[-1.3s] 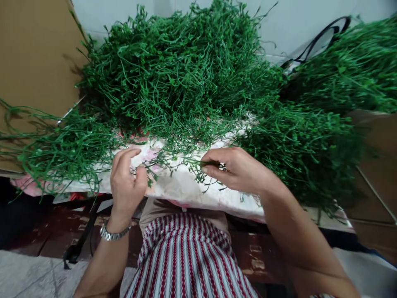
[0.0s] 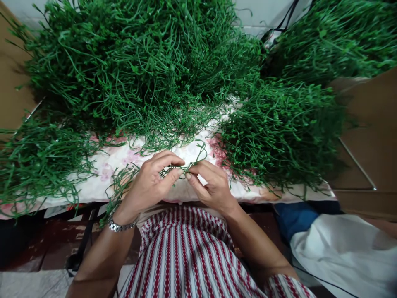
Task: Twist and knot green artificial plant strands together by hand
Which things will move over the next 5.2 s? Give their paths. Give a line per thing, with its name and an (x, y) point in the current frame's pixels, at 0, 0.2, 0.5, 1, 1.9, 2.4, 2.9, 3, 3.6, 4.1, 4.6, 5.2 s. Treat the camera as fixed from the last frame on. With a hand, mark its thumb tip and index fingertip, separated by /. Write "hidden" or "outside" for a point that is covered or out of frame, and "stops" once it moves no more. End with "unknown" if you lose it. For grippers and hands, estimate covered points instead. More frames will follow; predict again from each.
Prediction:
bunch of thin green plant strands: (174, 170) (177, 171) (177, 175) (187, 172) (191, 176) (185, 177) (186, 185) (187, 187) (189, 186) (190, 187) (190, 198) (192, 187)
left hand: (180, 170)/(184, 167) (179, 172)/(188, 173) (176, 173)/(181, 176) (179, 177)/(188, 179) (182, 181)/(190, 179) (181, 178)/(188, 179) (180, 182)/(186, 186) (179, 185)/(186, 186) (181, 181)/(185, 186) (184, 182)/(187, 188) (183, 186)/(182, 195) (184, 180)/(187, 186)
right hand: (188, 175)/(186, 176) (187, 180)/(185, 179) (209, 177)/(202, 173) (194, 173)/(195, 169) (194, 175)/(192, 176) (208, 167)/(201, 167) (179, 196)/(175, 172) (179, 197)/(176, 175) (191, 188)/(180, 177) (193, 184)/(188, 181) (190, 192)/(196, 190) (206, 189)/(208, 192)

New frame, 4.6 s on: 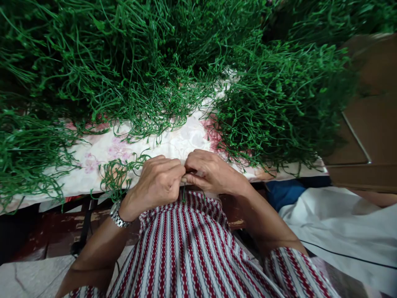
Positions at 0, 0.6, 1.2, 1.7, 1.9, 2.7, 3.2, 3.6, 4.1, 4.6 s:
bunch of thin green plant strands: (184, 184) (186, 172) (187, 162) (187, 179) (185, 168) (173, 148) (175, 155) (176, 158) (174, 174) (176, 151)
left hand: (176, 172)/(176, 182) (177, 166)/(180, 172) (174, 159)/(179, 163) (175, 176)/(177, 189) (179, 166)/(185, 169) (173, 140)/(172, 139) (172, 149)/(174, 154) (172, 157)/(177, 160) (170, 168)/(173, 178) (176, 148)/(176, 149)
right hand: (183, 178)/(190, 175) (201, 173)/(203, 177) (204, 166)/(199, 162) (193, 185)/(194, 189) (196, 169)/(195, 172) (177, 146)/(174, 143) (179, 152)/(180, 153) (180, 159)/(183, 159) (185, 170)/(186, 173) (181, 148)/(180, 150)

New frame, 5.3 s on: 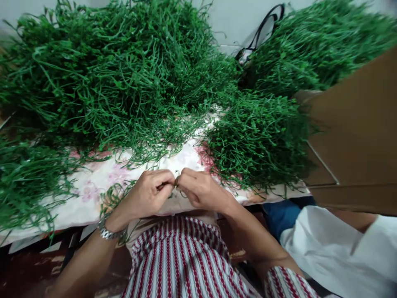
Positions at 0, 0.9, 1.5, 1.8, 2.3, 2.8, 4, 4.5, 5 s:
bunch of thin green plant strands: (175, 183) (159, 177) (162, 171) (162, 177) (165, 175) (170, 193) (166, 203) (159, 182) (155, 182)
left hand: (169, 183)/(168, 192) (160, 176)/(161, 176) (166, 163)/(165, 163) (166, 167)/(163, 169) (169, 176)/(166, 179) (170, 191)/(163, 200) (165, 191)/(163, 197) (166, 168)/(163, 173) (164, 165)/(164, 164)
right hand: (183, 185)/(180, 191) (310, 103)/(302, 107) (168, 171)/(166, 168) (168, 174)/(168, 175) (172, 174)/(173, 176) (171, 192)/(176, 195) (172, 198)/(173, 204) (178, 175)/(175, 176) (164, 181)/(163, 182)

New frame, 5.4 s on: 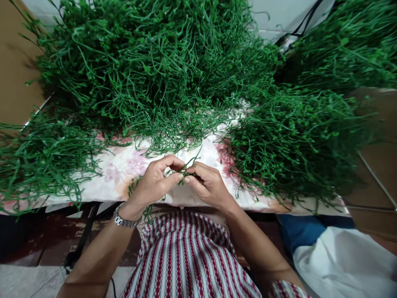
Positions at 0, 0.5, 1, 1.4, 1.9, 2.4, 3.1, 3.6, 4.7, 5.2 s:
bunch of thin green plant strands: (180, 172) (178, 173) (179, 184) (177, 197) (164, 178) (160, 178) (171, 181) (175, 179) (170, 193) (173, 187)
left hand: (183, 174)/(185, 170) (178, 174)/(179, 175) (181, 186)/(171, 193) (180, 198)/(175, 206) (175, 157)/(173, 153) (173, 158)/(172, 153) (182, 173)/(182, 175) (185, 176)/(182, 172) (182, 159)/(174, 169) (185, 158)/(193, 161)
right hand: (184, 178)/(185, 178) (184, 177)/(186, 180) (184, 191)/(187, 192) (193, 217)/(202, 220) (334, 101)/(334, 100) (300, 124)/(301, 107) (182, 178)/(186, 185) (184, 178)/(194, 187) (185, 194)/(182, 202) (183, 173)/(177, 167)

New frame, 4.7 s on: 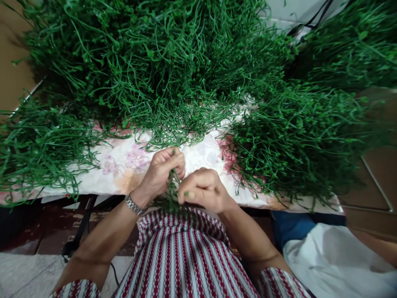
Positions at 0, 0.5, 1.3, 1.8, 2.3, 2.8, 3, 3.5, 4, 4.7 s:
bunch of thin green plant strands: (173, 189) (175, 182) (180, 180) (184, 187) (173, 189) (181, 180) (180, 179) (179, 181) (178, 181) (177, 184)
left hand: (185, 154)/(177, 164) (188, 153)/(197, 156) (187, 170)/(183, 173) (187, 181)/(175, 187) (188, 177)/(182, 180) (194, 160)/(188, 160) (190, 158)/(185, 161) (189, 161)/(182, 165) (187, 167)/(183, 169) (185, 174)/(178, 178)
right hand: (189, 191)/(185, 198) (185, 168)/(180, 161) (192, 171)/(189, 172) (193, 184)/(196, 192) (207, 187)/(206, 197) (187, 167)/(188, 168) (189, 169)/(187, 172) (185, 173)/(188, 174) (189, 170)/(188, 173) (188, 178)/(187, 179)

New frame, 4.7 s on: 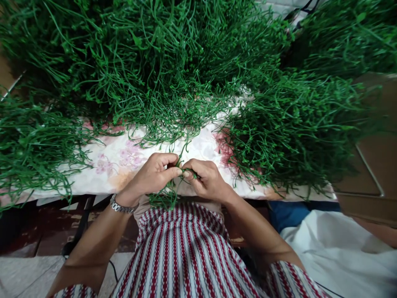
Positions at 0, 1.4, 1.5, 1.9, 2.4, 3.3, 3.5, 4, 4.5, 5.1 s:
bunch of thin green plant strands: (173, 180) (173, 180) (172, 180) (172, 180) (173, 186) (180, 176) (177, 178) (171, 189) (172, 188) (181, 176)
left hand: (181, 170)/(174, 174) (184, 169)/(181, 169) (184, 167)/(180, 168) (185, 164)/(180, 165) (184, 163)/(178, 167) (197, 168)/(193, 166) (194, 168)/(189, 169) (178, 153)/(178, 158) (172, 139)/(175, 148) (151, 122)/(163, 121)
right hand: (185, 174)/(183, 175) (198, 168)/(195, 171) (195, 167)/(191, 170) (179, 181)/(177, 174) (180, 180)/(183, 181) (196, 170)/(198, 164) (192, 174)/(194, 167) outside outside (184, 168)/(182, 171)

